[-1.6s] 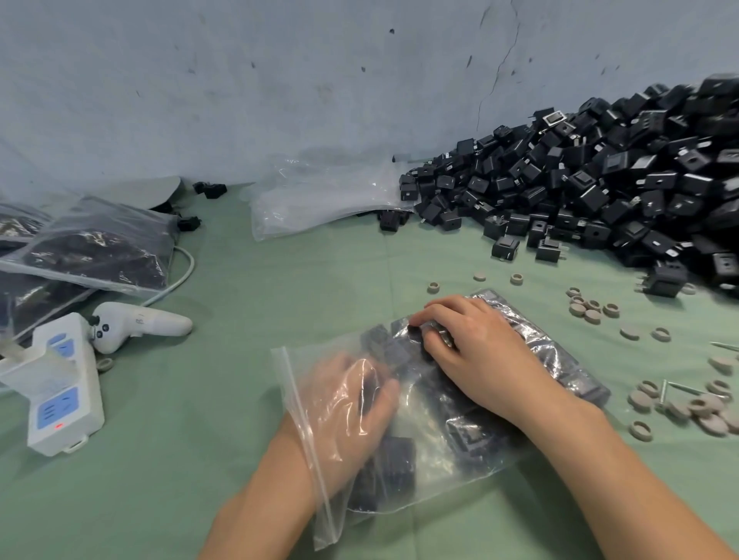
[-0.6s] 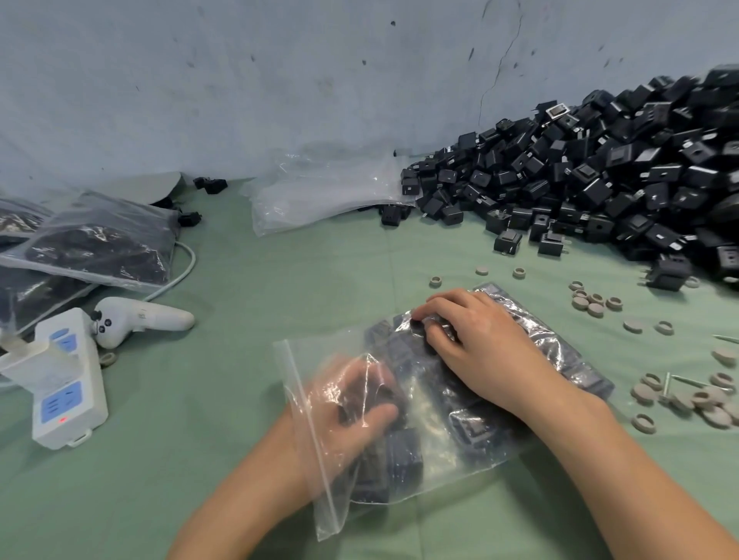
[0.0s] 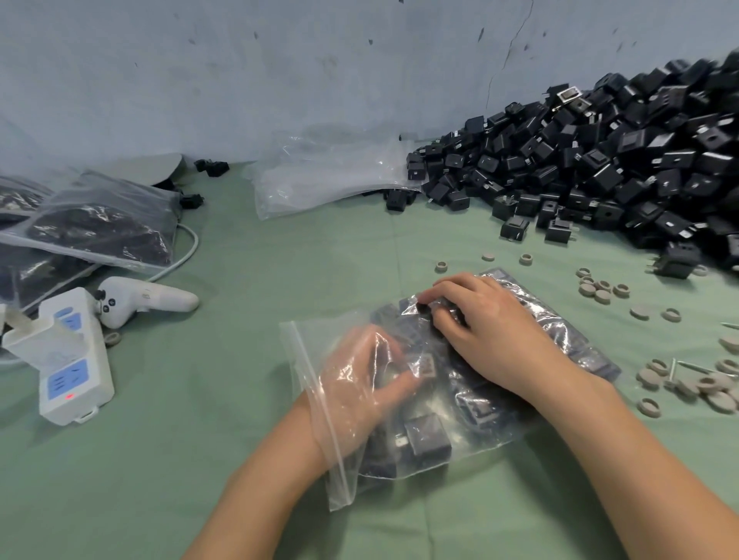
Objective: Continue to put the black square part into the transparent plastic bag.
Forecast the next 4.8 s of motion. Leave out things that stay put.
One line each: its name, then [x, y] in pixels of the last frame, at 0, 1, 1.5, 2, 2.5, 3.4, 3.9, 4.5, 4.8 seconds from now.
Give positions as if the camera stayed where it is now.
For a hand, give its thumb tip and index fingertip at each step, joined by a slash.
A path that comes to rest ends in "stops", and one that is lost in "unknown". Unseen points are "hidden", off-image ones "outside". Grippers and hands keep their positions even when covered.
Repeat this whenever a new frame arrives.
black square plug part: [426, 439] [415, 394] [412, 395] [433, 386] [435, 389] [435, 389] [435, 389] hidden hidden
black square plug part: hidden hidden hidden hidden [386, 427] [442, 424] [448, 423] [448, 423] hidden
black square plug part: hidden hidden hidden hidden hidden hidden [339, 401] [436, 254] hidden
left hand: [423, 373]/[397, 369] [429, 412]/[413, 386] [421, 402]/[423, 380] [442, 409]/[415, 398] [399, 456]/[396, 409] [433, 429]/[416, 415] [377, 405]/[380, 381] [475, 244]/[457, 221] [536, 224]/[536, 204]
right hand: [435, 304]/[418, 299] [437, 304]/[420, 301] [438, 304]/[420, 300] [437, 303]/[420, 299] [437, 304]/[420, 298] [438, 304]/[421, 298] [437, 302]/[420, 297] [632, 255]/[619, 231] [649, 259]/[642, 262]

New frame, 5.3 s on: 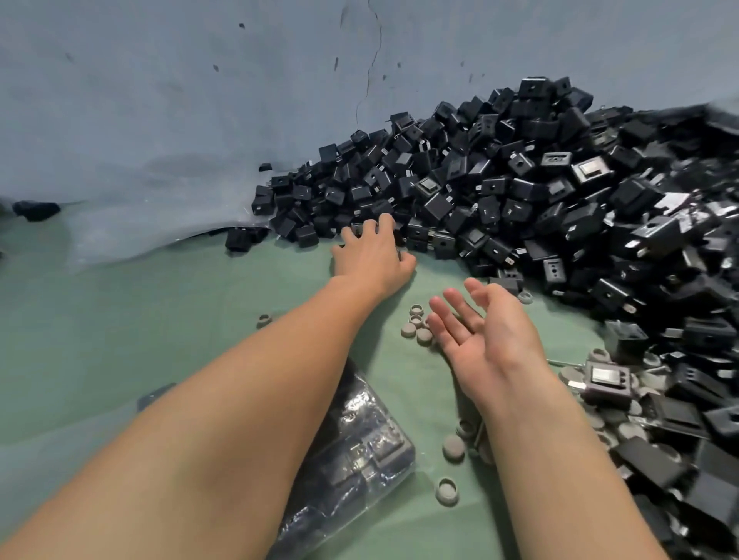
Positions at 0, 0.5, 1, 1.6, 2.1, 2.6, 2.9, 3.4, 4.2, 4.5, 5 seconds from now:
transparent zip plastic bag: [329, 462] [329, 462] [329, 462] [318, 429] [323, 431] [319, 431] [323, 434] stops
handful of black square plug parts: [317, 261] [206, 271] outside outside outside outside outside outside outside outside outside
left hand: [405, 251]/[386, 230] [391, 250]/[384, 235] outside/[47, 230] outside outside/[23, 477] [4, 520]/[19, 533] [17, 528]/outside [2, 501]/[11, 523] outside [43, 497]/[84, 442] [25, 507]/[82, 431]
right hand: [469, 293]/[462, 281] [471, 299]/[465, 284] [289, 275]/[258, 271] [115, 406]/[97, 389] [111, 405]/[94, 392] outside outside [184, 376]/[161, 367] [177, 393]/[170, 390] [181, 395]/[170, 396] [180, 398]/[172, 398]

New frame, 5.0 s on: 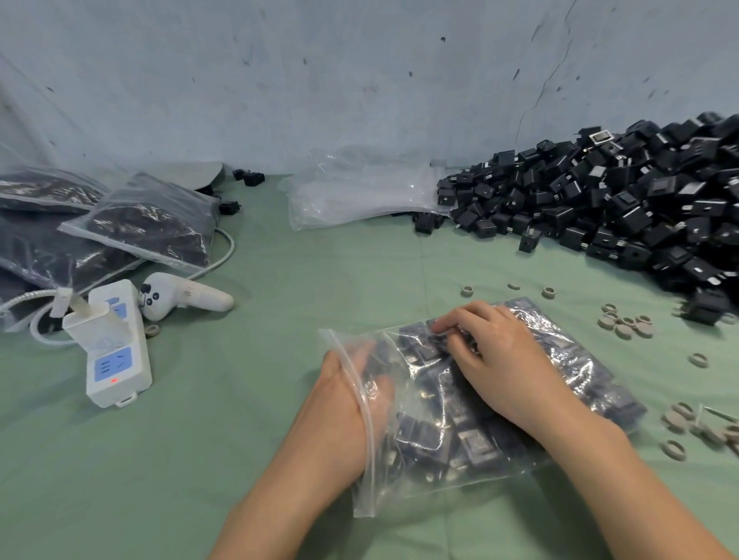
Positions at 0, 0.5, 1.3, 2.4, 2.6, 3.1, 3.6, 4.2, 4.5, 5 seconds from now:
black square plug part: hidden hidden hidden hidden hidden hidden hidden [322, 444] [335, 406] [386, 361]
left hand: [394, 369]/[397, 335] [394, 371]/[403, 349] [388, 396]/[408, 377] [396, 376]/[387, 390] [392, 366]/[377, 392] [400, 383]/[400, 386] [376, 371]/[379, 381] [338, 421]/[339, 399] [351, 416]/[348, 396] [398, 382]/[392, 381]

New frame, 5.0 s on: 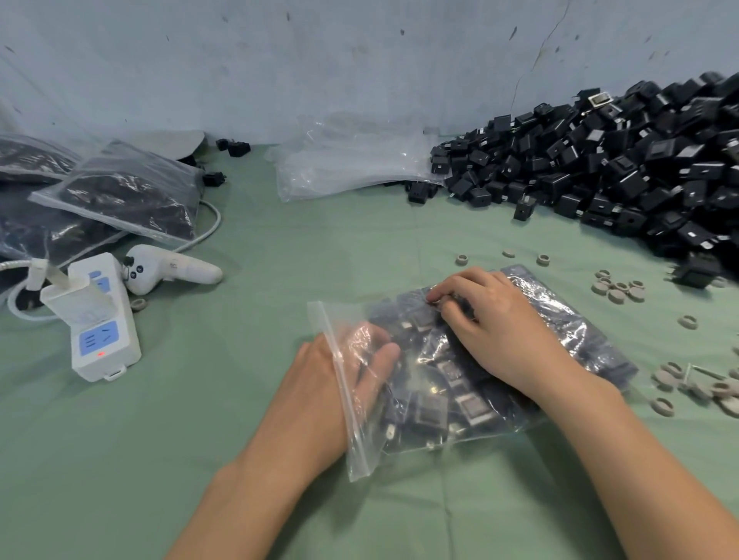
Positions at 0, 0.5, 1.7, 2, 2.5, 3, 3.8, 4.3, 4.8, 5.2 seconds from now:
black square plug part: hidden hidden [354, 393] [368, 407] [390, 408] [388, 405] [393, 400] [373, 413] [362, 430] [385, 434]
left hand: [395, 348]/[389, 348] [397, 382]/[403, 348] [394, 391]/[379, 388] [409, 440]/[382, 401] [425, 436]/[424, 394] [421, 440]/[415, 392] [427, 423]/[416, 397] [417, 427]/[407, 407] [395, 466]/[394, 408] [391, 406]/[379, 429]

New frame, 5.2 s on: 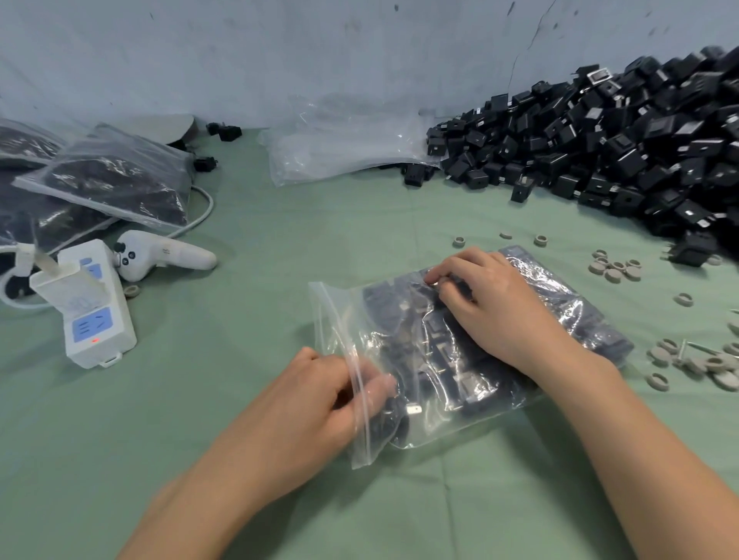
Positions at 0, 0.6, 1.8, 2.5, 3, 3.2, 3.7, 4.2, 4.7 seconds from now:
transparent zip plastic bag: [463, 351] [462, 351] [460, 353] [443, 327] stops
black square plug part: [385, 413] [388, 418] [413, 398] [423, 401] hidden hidden hidden hidden hidden
handful of black square plug parts: hidden hidden hidden hidden hidden hidden [662, 196] [641, 195] [620, 205]
left hand: [390, 384]/[378, 408] [387, 375]/[354, 418] [404, 404]/[381, 407] [261, 291]/[265, 334] [639, 219]/[613, 172] [652, 214]/[632, 150] [685, 208]/[674, 169] [664, 180]/[644, 181] [644, 175]/[630, 174]
right hand: [443, 277]/[426, 279] [444, 277]/[427, 279] [441, 277]/[424, 280] [490, 241]/[466, 240] [717, 254]/[714, 247] [718, 262]/[715, 254] [715, 261]/[720, 253] [711, 260]/[691, 250] [641, 202]/[584, 181]

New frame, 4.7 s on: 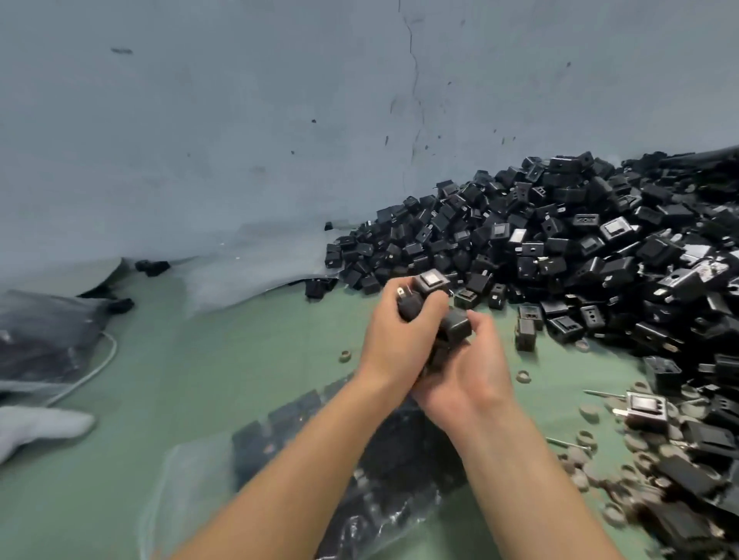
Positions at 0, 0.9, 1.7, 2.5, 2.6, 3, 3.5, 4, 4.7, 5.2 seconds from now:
handful of black square plug parts: [439, 318] [466, 344] [492, 352] [376, 357] [356, 360] [341, 386] [342, 390] [337, 392] [335, 395] [301, 406]
black square plug part: [408, 303] [397, 313] [405, 308] [154, 392] [81, 468] [137, 510] [138, 545] [178, 515] [217, 463] [165, 477]
left hand: [443, 293]/[436, 293] [406, 289]/[420, 298] [412, 283]/[423, 296] [138, 363]/[161, 394] [103, 431]/[120, 467] [149, 502]/[166, 489] [145, 543]/[140, 535] [169, 529]/[183, 498] [206, 474]/[156, 526] [90, 430]/[101, 420]
right hand: [456, 312]/[412, 298] [489, 339]/[478, 320] [514, 337]/[504, 320] [398, 327]/[376, 313] [379, 329]/[355, 316] [354, 354]/[332, 343] [352, 357]/[334, 344] [350, 358]/[331, 347] [348, 362]/[325, 350] [315, 371]/[297, 351]

